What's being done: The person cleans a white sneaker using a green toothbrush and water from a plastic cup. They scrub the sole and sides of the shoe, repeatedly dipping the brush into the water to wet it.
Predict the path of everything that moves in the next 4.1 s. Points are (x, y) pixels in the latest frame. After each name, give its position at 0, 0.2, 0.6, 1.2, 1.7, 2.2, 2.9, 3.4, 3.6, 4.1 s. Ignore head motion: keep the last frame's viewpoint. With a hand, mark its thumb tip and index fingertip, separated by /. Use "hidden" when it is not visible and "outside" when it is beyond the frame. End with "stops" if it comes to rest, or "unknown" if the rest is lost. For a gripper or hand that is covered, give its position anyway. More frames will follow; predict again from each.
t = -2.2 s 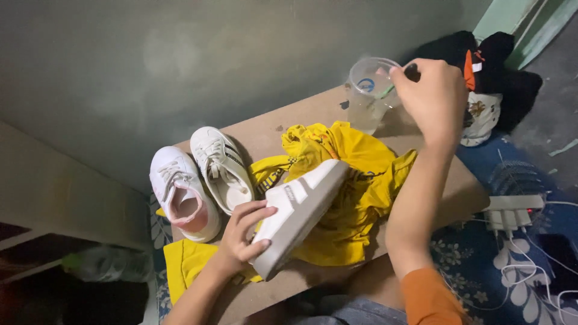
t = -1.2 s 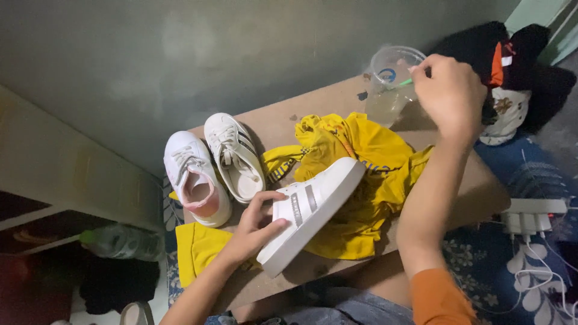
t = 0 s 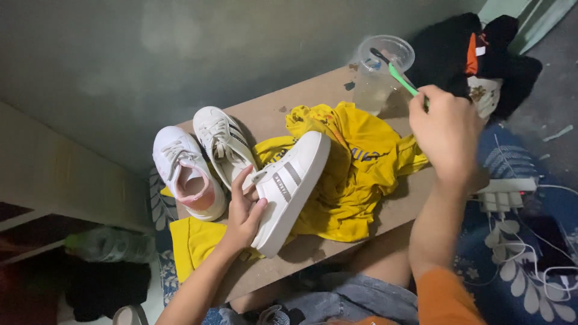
green toothbrush: (400, 79) (402, 84) (406, 96) (402, 95) (405, 101) (403, 103) (406, 96) (413, 92) (414, 100) (368, 179)
right hand: (421, 99)/(423, 96) (421, 98)/(426, 93) (416, 122)/(418, 113) (415, 130)/(423, 122) (417, 128)/(420, 130) (415, 132)/(417, 137) (417, 122)/(426, 134) (427, 116)/(433, 132) (427, 125)/(435, 142) (389, 184)/(401, 210)

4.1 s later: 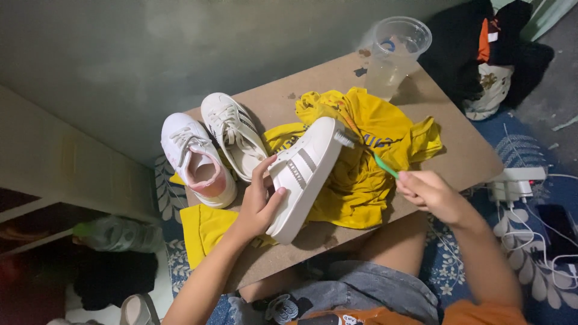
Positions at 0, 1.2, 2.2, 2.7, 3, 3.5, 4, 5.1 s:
green toothbrush: (381, 163) (353, 209) (341, 216) (365, 177) (364, 178) (357, 201) (350, 202) (361, 188)
right hand: (403, 168)/(414, 193) (371, 213)/(368, 212) (360, 221)/(372, 219) (383, 189)/(400, 200) (380, 192)/(399, 197) (384, 212)/(390, 208) (376, 212)/(390, 209) (376, 199)/(394, 210)

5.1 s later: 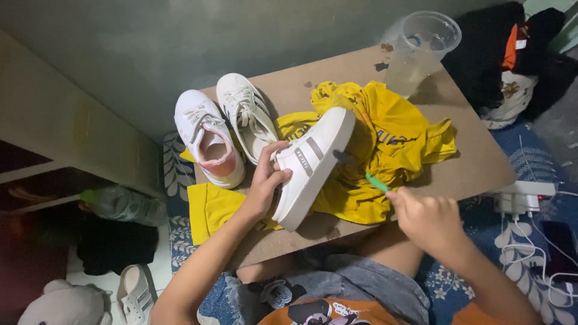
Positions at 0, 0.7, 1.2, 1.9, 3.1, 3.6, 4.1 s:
green toothbrush: (375, 181) (381, 165) (383, 173) (349, 218) (350, 211) (332, 240) (343, 213)
right hand: (389, 195)/(406, 208) (400, 181)/(412, 189) (404, 185)/(414, 195) (368, 228)/(380, 230) (370, 220)/(384, 231) (354, 246)/(372, 251) (361, 219)/(379, 219)

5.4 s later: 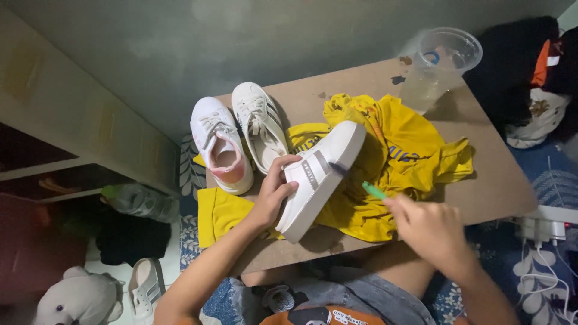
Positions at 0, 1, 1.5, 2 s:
green toothbrush: (372, 190) (372, 194) (373, 228) (355, 218)
left hand: (293, 190)/(299, 160) (302, 191)/(297, 169) (300, 190)/(298, 172) (307, 202)/(289, 163)
right hand: (396, 204)/(401, 208) (389, 210)/(414, 232) (390, 246)/(404, 258) (366, 235)/(386, 258)

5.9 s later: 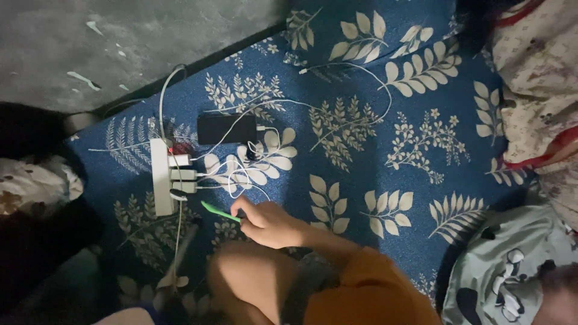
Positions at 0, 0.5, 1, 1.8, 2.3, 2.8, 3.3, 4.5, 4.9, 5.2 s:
green toothbrush: (213, 209) (181, 260) (29, 319) outside outside outside outside outside outside outside
right hand: (245, 221)/(234, 213) (223, 263)/(212, 257) (124, 311)/(84, 295) outside outside outside outside outside outside outside

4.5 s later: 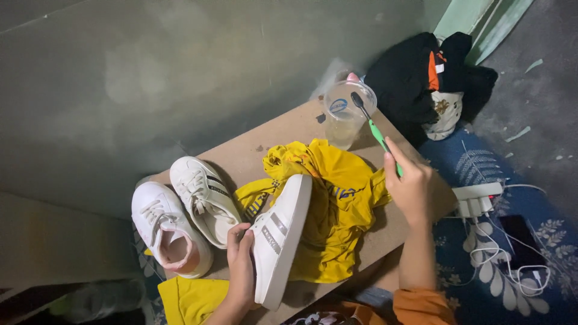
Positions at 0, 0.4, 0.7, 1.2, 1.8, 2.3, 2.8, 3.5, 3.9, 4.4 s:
white sneaker with grey stripes: (279, 238) (279, 235) (278, 232) (277, 227) (277, 224) (276, 224) (276, 224) (275, 219) (273, 214) (273, 213)
green toothbrush: (377, 134) (374, 141) (356, 189) (330, 238) (325, 255) (329, 239) (322, 252) (322, 248) (315, 259) (324, 246)
left hand: (247, 235)/(251, 227) (247, 235)/(252, 228) (246, 233)/(250, 226) (243, 221)/(246, 217) (244, 219)/(246, 213) (243, 217)/(246, 212) (242, 216)/(245, 211) (243, 215)/(244, 210) (243, 211)/(244, 205) (245, 209)/(244, 203)
right hand: (390, 156)/(389, 138) (387, 164)/(388, 148) (372, 206)/(369, 190) (357, 245)/(342, 234) (355, 258)/(340, 249) (352, 254)/(339, 240) (350, 257)/(336, 244) (344, 264)/(333, 253) (336, 272)/(325, 261) (342, 264)/(333, 252)

